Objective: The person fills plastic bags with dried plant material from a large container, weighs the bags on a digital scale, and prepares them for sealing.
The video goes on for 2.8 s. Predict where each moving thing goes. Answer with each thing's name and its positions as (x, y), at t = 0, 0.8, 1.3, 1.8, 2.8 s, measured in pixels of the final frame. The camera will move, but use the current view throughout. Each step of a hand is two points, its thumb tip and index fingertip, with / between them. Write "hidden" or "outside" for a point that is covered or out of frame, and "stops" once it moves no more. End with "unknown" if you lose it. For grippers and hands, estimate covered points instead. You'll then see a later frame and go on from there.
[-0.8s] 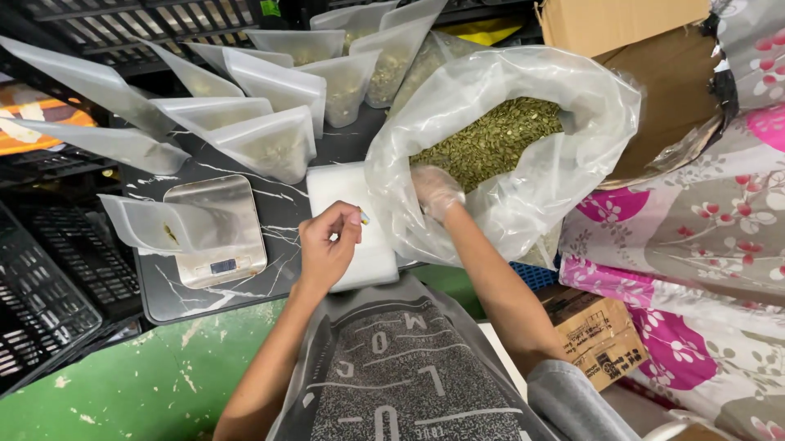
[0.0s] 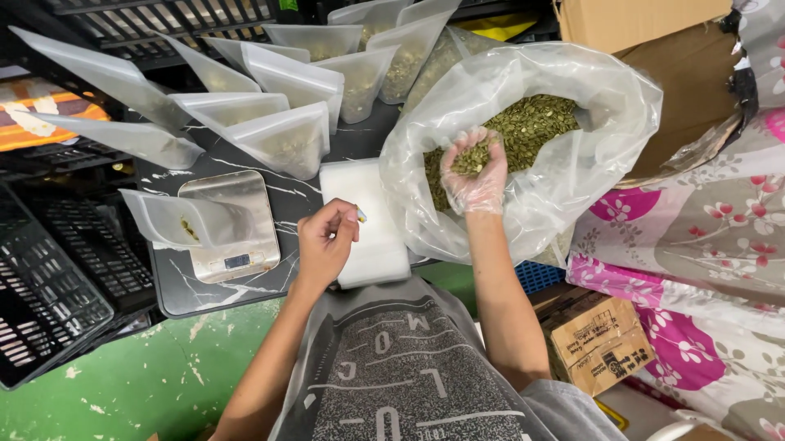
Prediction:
handful of green seeds: (471, 158) (470, 149) (209, 155) (122, 193) (117, 189)
left hand: (351, 210)/(358, 225) (329, 221)/(337, 235) (210, 276)/(228, 285) (140, 311)/(157, 312) (137, 313)/(152, 316)
right hand: (488, 132)/(482, 136) (490, 108)/(489, 139) (176, 87)/(208, 142) (43, 154)/(134, 211) (29, 147)/(116, 164)

